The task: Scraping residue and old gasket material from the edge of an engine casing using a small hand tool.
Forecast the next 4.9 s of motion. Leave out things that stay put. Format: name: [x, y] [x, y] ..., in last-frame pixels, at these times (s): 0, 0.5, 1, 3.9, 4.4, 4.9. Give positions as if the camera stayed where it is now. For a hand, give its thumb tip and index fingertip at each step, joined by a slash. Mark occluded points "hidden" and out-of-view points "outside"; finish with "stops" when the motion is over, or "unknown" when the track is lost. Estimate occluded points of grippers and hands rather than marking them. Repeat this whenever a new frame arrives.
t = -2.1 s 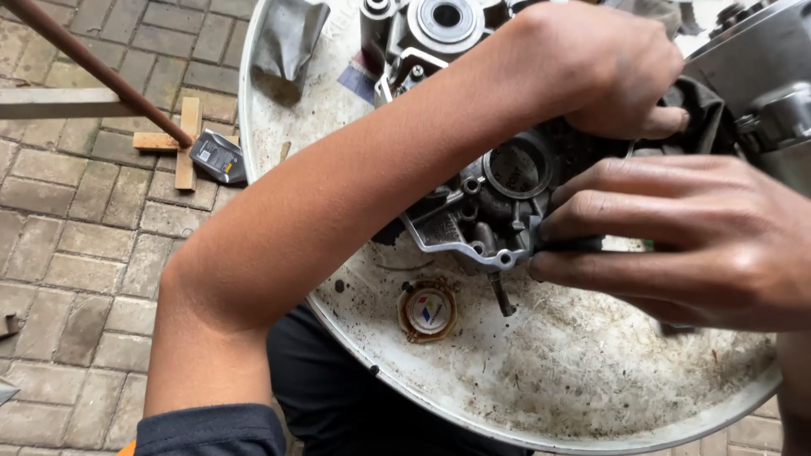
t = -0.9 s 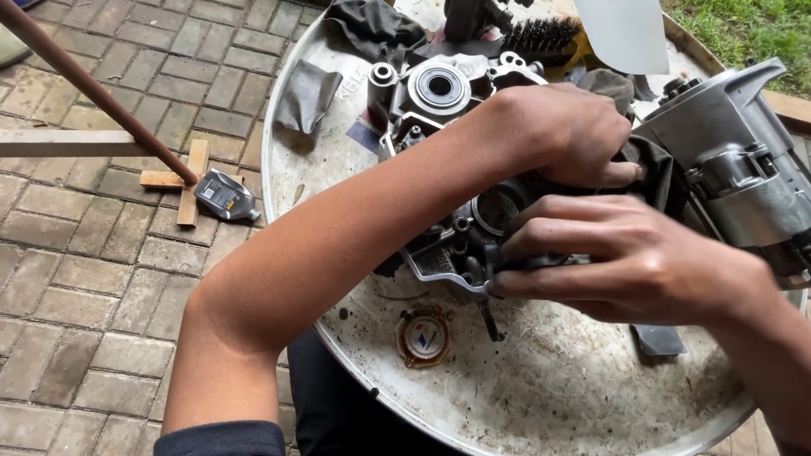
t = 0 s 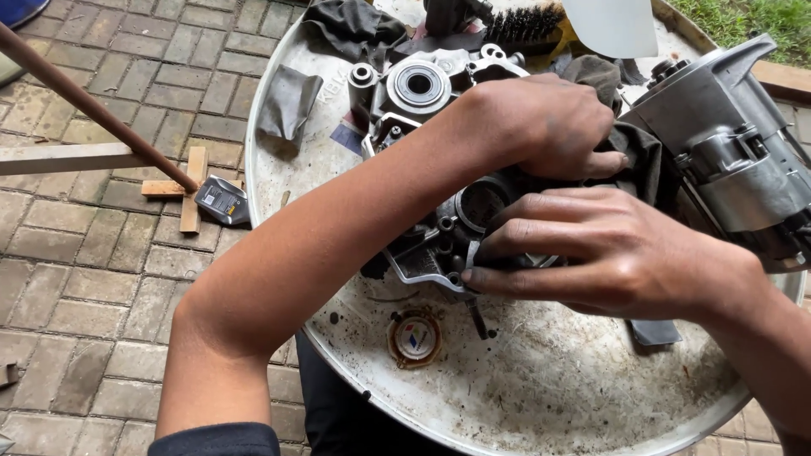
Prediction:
small dark gray scraping tool: [476, 257] [479, 245] [481, 227] [499, 259] stops
left hand: [627, 164]/[571, 155] [633, 168]/[574, 172] [629, 166]/[576, 170] unknown
right hand: [540, 283]/[469, 276] [532, 267]/[476, 266] [540, 244]/[480, 256] [545, 297]/[495, 285] [544, 298]/[490, 287] [541, 300]/[487, 288]

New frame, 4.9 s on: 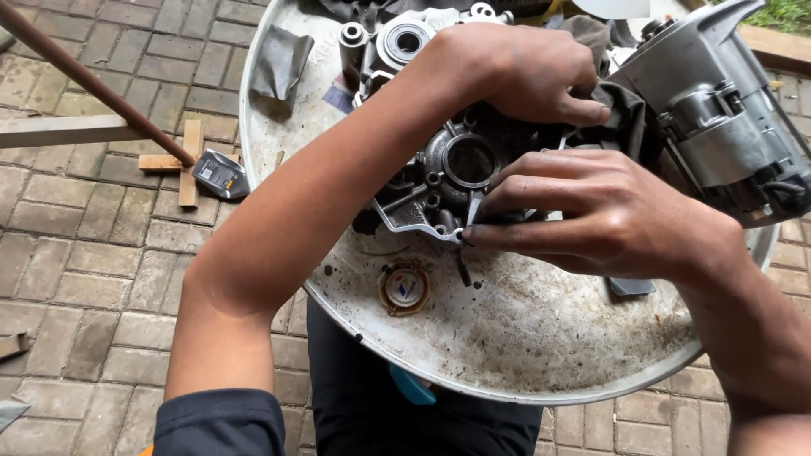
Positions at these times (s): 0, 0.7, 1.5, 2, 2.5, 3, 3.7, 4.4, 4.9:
small dark gray scraping tool: [476, 210] [479, 210] [481, 210] [479, 209] [482, 207] [482, 206] [484, 224] [468, 245] [462, 239]
right hand: [516, 244]/[466, 235] [519, 241]/[467, 233] [525, 240]/[466, 233] [520, 237]/[467, 233] [518, 233]/[469, 228] [518, 233]/[471, 228] [527, 263]/[476, 255] [503, 286]/[466, 273] [495, 272]/[462, 267]

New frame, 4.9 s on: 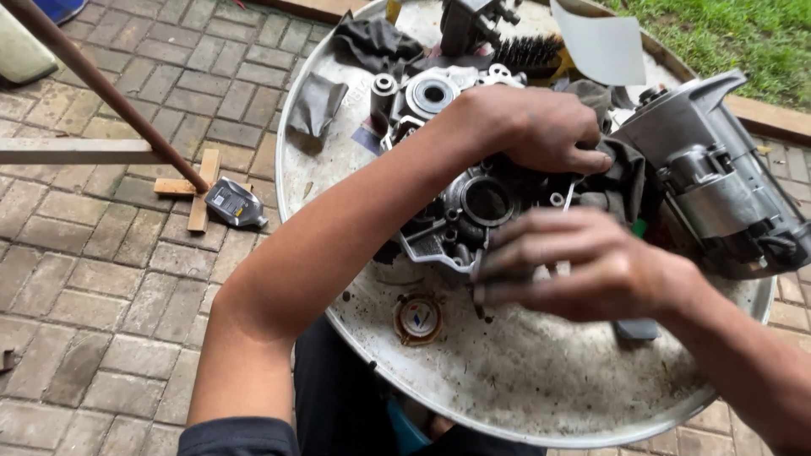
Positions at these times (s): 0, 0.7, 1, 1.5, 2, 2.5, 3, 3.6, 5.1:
small dark gray scraping tool: [483, 270] [475, 261] [502, 244] [507, 276] [479, 289] [476, 288] [481, 286] [491, 288] [502, 286]
right hand: [514, 302]/[481, 297] [503, 299]/[470, 284] [506, 257]/[492, 240] [540, 308]/[500, 295] [511, 320]/[479, 301] [506, 319]/[475, 301] [511, 324]/[480, 300] [521, 316]/[487, 301] [526, 328]/[494, 309]

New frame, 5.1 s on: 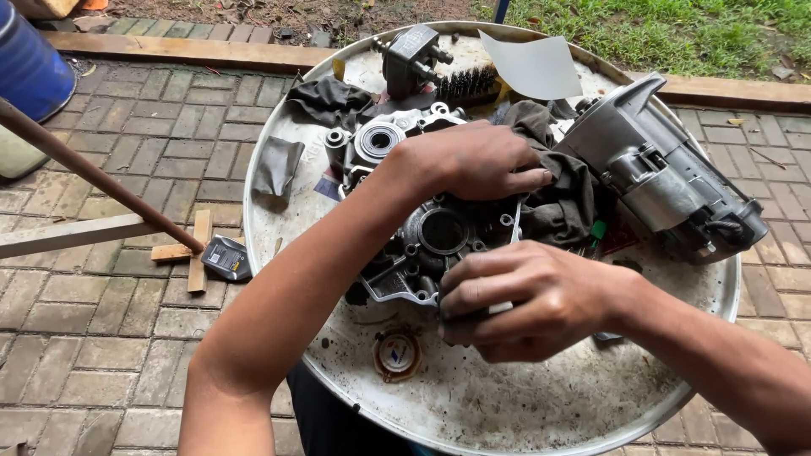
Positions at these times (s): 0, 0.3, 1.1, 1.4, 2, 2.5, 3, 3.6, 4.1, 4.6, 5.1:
small dark gray scraping tool: [451, 315] [452, 316] [450, 307] [459, 293] [456, 311] [458, 315] [462, 295] [462, 281] [450, 312] [441, 316] [435, 318]
right hand: [475, 353]/[450, 338] [472, 348]/[450, 331] [472, 346]/[444, 327] [476, 330]/[447, 315] [476, 351]/[449, 329] [477, 358]/[456, 333] [483, 333]/[456, 316] [476, 320]/[453, 301] [466, 351]/[452, 331] [474, 355]/[449, 337] [477, 350]/[451, 336]

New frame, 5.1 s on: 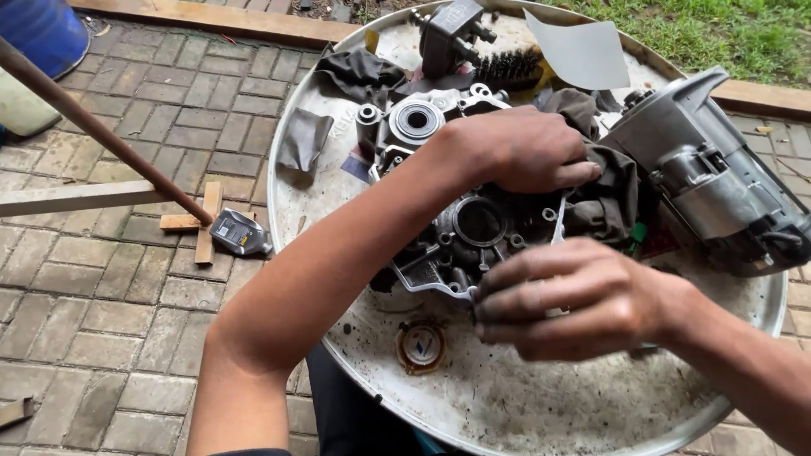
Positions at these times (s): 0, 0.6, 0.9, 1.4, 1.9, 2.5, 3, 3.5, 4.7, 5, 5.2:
small dark gray scraping tool: [479, 313] [486, 290] [510, 242] [480, 284] [481, 280] [481, 270] [475, 278] stops
right hand: [527, 352]/[493, 333] [475, 336]/[491, 333] [518, 266]/[504, 253] [506, 330]/[484, 305] [501, 323]/[486, 294] [500, 308]/[485, 284] [505, 319]/[481, 296] [506, 307]/[484, 292] [492, 305]/[479, 291] [493, 304]/[481, 293] [501, 304]/[483, 292]

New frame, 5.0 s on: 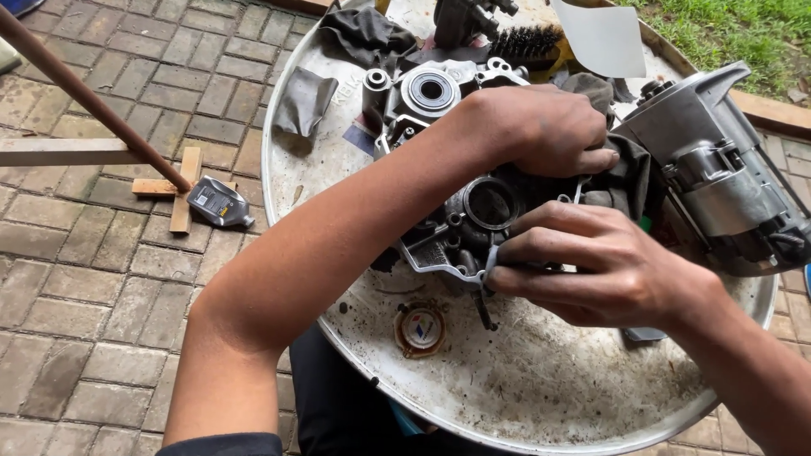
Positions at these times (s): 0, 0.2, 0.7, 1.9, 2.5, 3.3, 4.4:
right hand: [506, 289]/[495, 277] [516, 290]/[498, 276] [515, 283]/[493, 271] [511, 278]/[488, 271] [512, 277]/[488, 271] [528, 271]/[494, 275] [534, 286]/[513, 266]

